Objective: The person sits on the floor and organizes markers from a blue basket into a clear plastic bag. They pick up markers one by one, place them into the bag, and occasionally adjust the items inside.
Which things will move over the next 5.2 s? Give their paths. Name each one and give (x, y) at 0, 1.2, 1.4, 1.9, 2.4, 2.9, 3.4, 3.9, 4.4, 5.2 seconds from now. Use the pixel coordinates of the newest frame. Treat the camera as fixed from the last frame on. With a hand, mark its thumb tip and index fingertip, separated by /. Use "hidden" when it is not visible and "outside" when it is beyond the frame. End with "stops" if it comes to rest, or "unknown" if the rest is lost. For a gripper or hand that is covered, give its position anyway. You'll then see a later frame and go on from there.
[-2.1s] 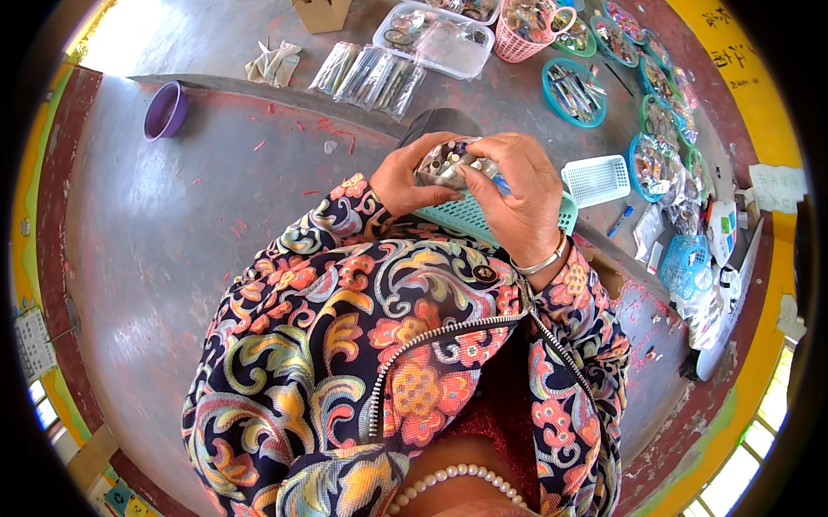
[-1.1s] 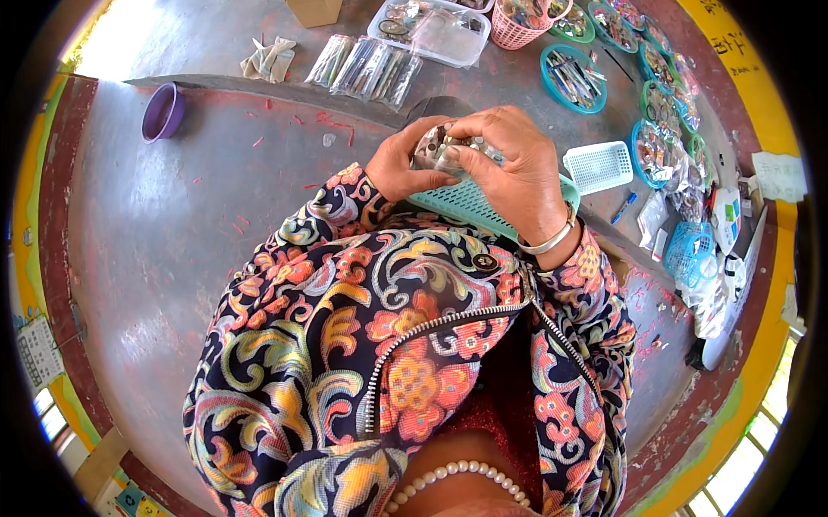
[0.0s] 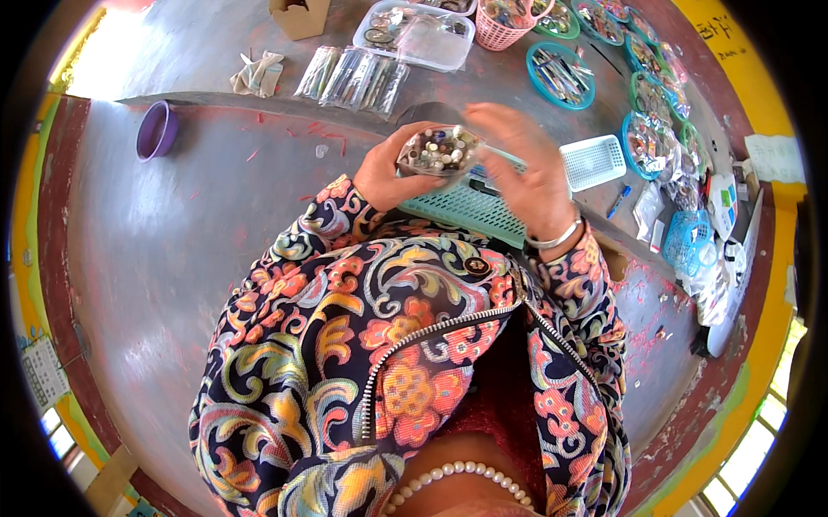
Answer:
black marker with white label: hidden (550, 189) (559, 186) (547, 161) (505, 167) (477, 190) (475, 163) (470, 158) (453, 161) hidden
right hand: (478, 152)/(471, 133) (573, 181)/(576, 156) (580, 179)/(585, 156) (590, 163)/(612, 137) (520, 188)/(554, 153) (494, 218)/(500, 204) (482, 178)/(501, 134) (476, 165)/(489, 138) (460, 171)/(464, 153) (458, 179)/(456, 162)

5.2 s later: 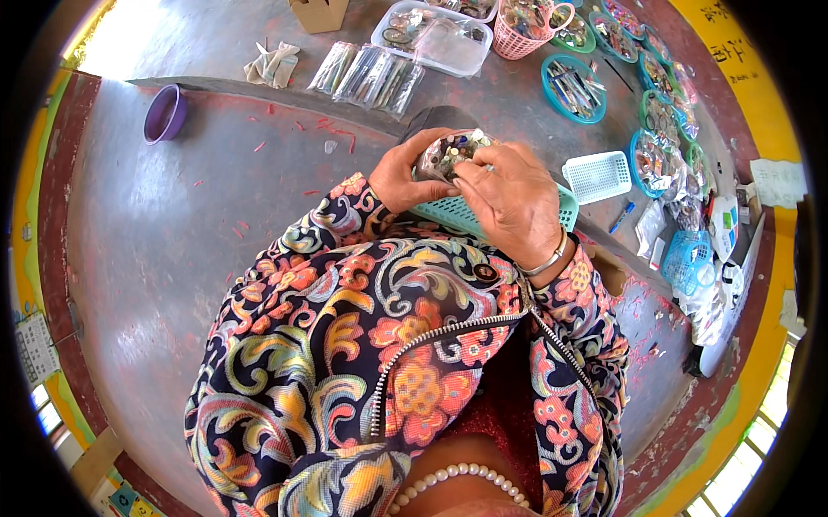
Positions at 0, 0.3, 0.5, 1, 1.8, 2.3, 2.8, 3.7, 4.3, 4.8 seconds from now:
clear plastic bag of markers: (448, 156) (457, 156) (455, 154) (456, 157) (471, 168) (507, 164) (495, 162) (300, 70) (284, 63) (306, 59)
mint green rectangular basket: (461, 213) (461, 213) (461, 213) (461, 213) (461, 213) (461, 213) (461, 213) (483, 202) (485, 216) (489, 231)
left hand: (454, 195)/(456, 134) (453, 195)/(455, 134) (454, 197)/(454, 130) (451, 191)/(454, 127) (460, 149)/(478, 117) (463, 112)/(504, 114) (479, 170)/(491, 153) (309, 80)/(311, 73) (285, 85)/(287, 82) (312, 79)/(300, 73)
right hand: (471, 184)/(470, 168) (481, 195)/(472, 177) (471, 200)/(462, 179) (463, 203)/(444, 177) (472, 210)/(466, 166) (497, 195)/(486, 162) (485, 193)/(474, 168) (551, 219)/(576, 196) (564, 250)/(589, 221) (571, 271)/(596, 241)

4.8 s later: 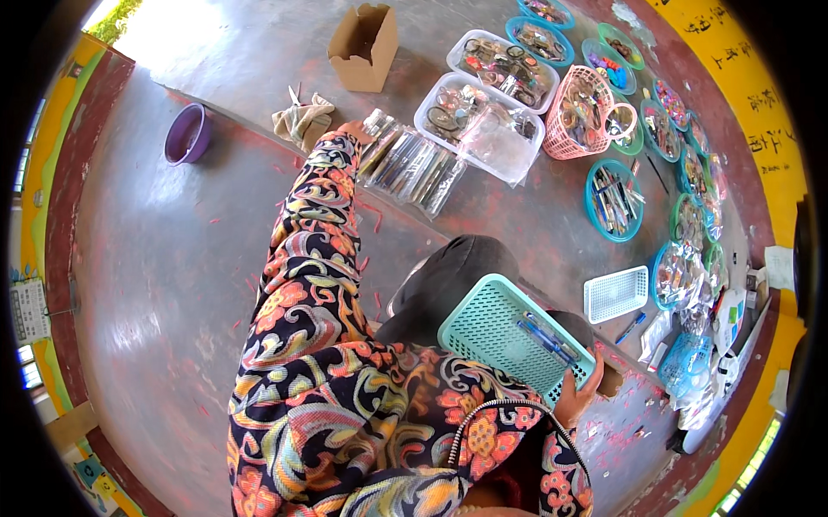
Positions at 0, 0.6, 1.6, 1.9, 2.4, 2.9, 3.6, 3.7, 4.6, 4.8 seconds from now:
clear plastic bag of markers: (376, 137) (441, 166) stops
mint green rectangular basket: (515, 340) (524, 333) (565, 271) (550, 253) (531, 244) (528, 256) (523, 251) (523, 255) (535, 263) (534, 262)
round blue basket of markers: (615, 200) (615, 200) (615, 200) (615, 200) (615, 200) (622, 206) (596, 243) stops
left hand: (368, 142)/(357, 131) (356, 158)/(348, 147) (538, 268)/(539, 261) (524, 244)/(527, 241) (507, 250)/(508, 240) (503, 264)/(502, 252) (500, 252)/(499, 243) (502, 254)/(500, 244) (513, 262)/(512, 253) (512, 262)/(511, 253)
right hand: (572, 371)/(597, 348) (580, 367)/(605, 344) (600, 307)/(618, 295) (602, 291)/(612, 279) (587, 254)/(602, 239) (590, 229)/(596, 220) (563, 244)/(567, 249) (561, 233)/(565, 239) (580, 264)/(595, 237) (579, 263)/(590, 243)

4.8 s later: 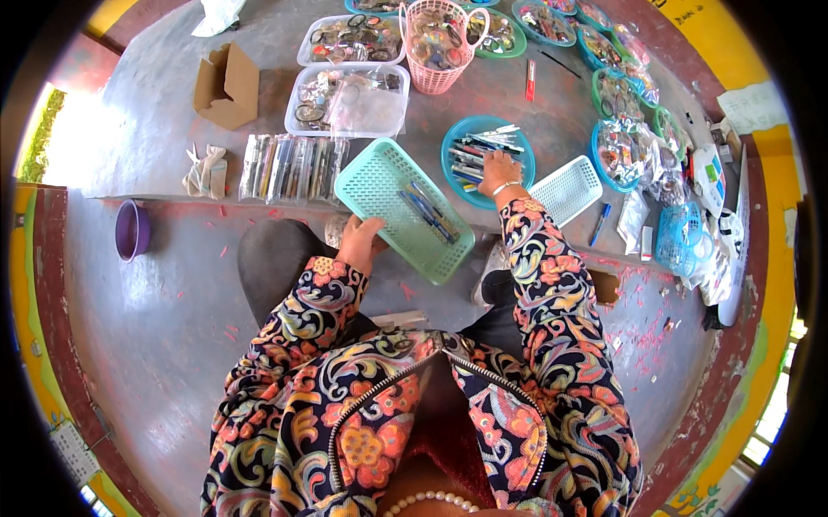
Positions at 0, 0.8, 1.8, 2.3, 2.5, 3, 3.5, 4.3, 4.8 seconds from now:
bunch of dark pens: hidden (481, 164) (417, 230) (416, 232) (408, 224) stops
bunch of yellow and white pens: hidden hidden hidden hidden hidden hidden (476, 177) (491, 134) (409, 196)
right hand: (483, 184)/(487, 158) (491, 167)/(494, 155) (423, 204)/(411, 178) (416, 191)/(402, 175) (482, 153)/(475, 137) (489, 185)/(490, 165) (490, 181)/(488, 171) (475, 147)/(479, 142) (422, 210)/(432, 190)

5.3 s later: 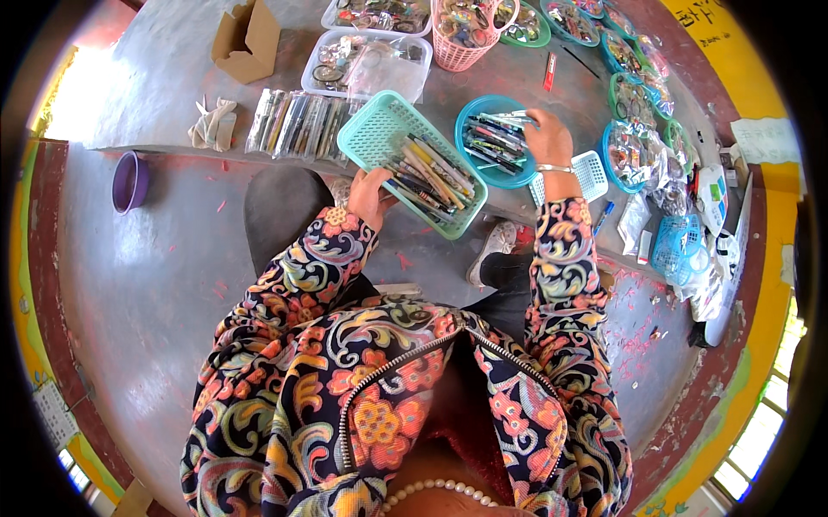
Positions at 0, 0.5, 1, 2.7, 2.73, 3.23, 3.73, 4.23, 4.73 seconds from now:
mint green rectangular basket: (413, 164) (411, 168) (412, 170) (419, 176) (422, 178) (432, 192) (422, 184) stops
bunch of mixed pens: hidden (496, 134) (490, 136) (430, 195) (431, 197) (434, 211) (433, 217) (435, 222) (428, 211)
left hand: (385, 172)/(389, 164) (386, 177)/(386, 167) (389, 179)/(389, 167) (397, 176)/(406, 167) (400, 177)/(409, 170) (408, 186)/(417, 179) (401, 180)/(408, 172) (403, 180)/(411, 171) (400, 177)/(405, 167)
right hand: (526, 126)/(524, 114) (501, 151)/(505, 127) (502, 145)/(501, 136) (423, 165)/(420, 145) (417, 164)/(413, 142) (424, 173)/(412, 156) (417, 180)/(412, 175) (409, 181)/(409, 178) (444, 159)/(425, 150)

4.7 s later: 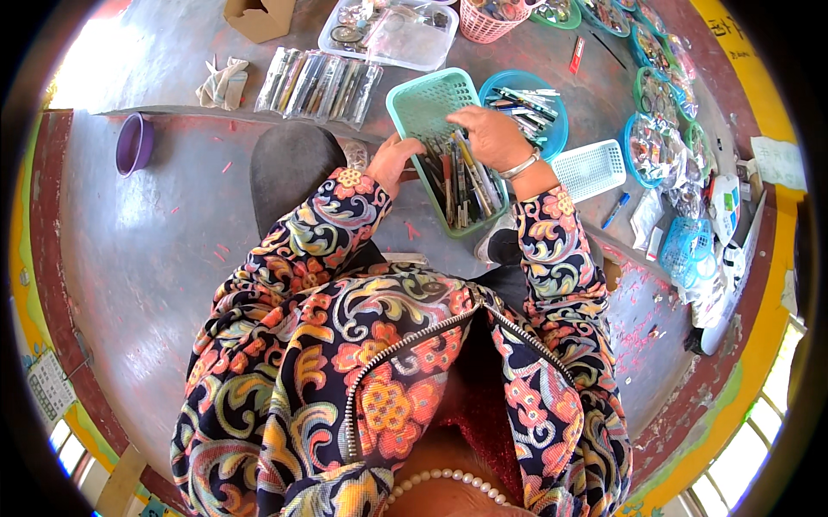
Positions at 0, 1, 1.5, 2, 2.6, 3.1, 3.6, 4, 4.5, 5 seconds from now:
mint green rectangular basket: (448, 151) (419, 131) (427, 135) (431, 148) (431, 148) (434, 140) (424, 131) (425, 132) (422, 131) (419, 130)
bunch of mixed pens: (448, 182) (430, 160) (436, 169) (440, 182) (440, 181) (443, 170) hidden hidden hidden hidden
bunch of white markers: hidden hidden (526, 99) (511, 103) (515, 109) (545, 80) (461, 128) (459, 129) (452, 121) (458, 127)
left hand: (421, 144)/(426, 136) (391, 130)/(405, 123) (391, 138)/(403, 133) (400, 151)/(409, 143) (397, 152)/(401, 146) (398, 141)/(410, 137) (399, 131)/(412, 127) (400, 132)/(413, 128) (397, 131)/(409, 128) (393, 127)/(405, 127)
right hand: (468, 130)/(449, 120) (471, 145)/(472, 148) (538, 107)/(537, 93) (525, 113)/(526, 100) (528, 121)/(531, 110) (540, 104)/(547, 95) (476, 150)/(486, 140) (478, 145)/(490, 142) (464, 143)/(475, 136) (465, 146)/(477, 141)

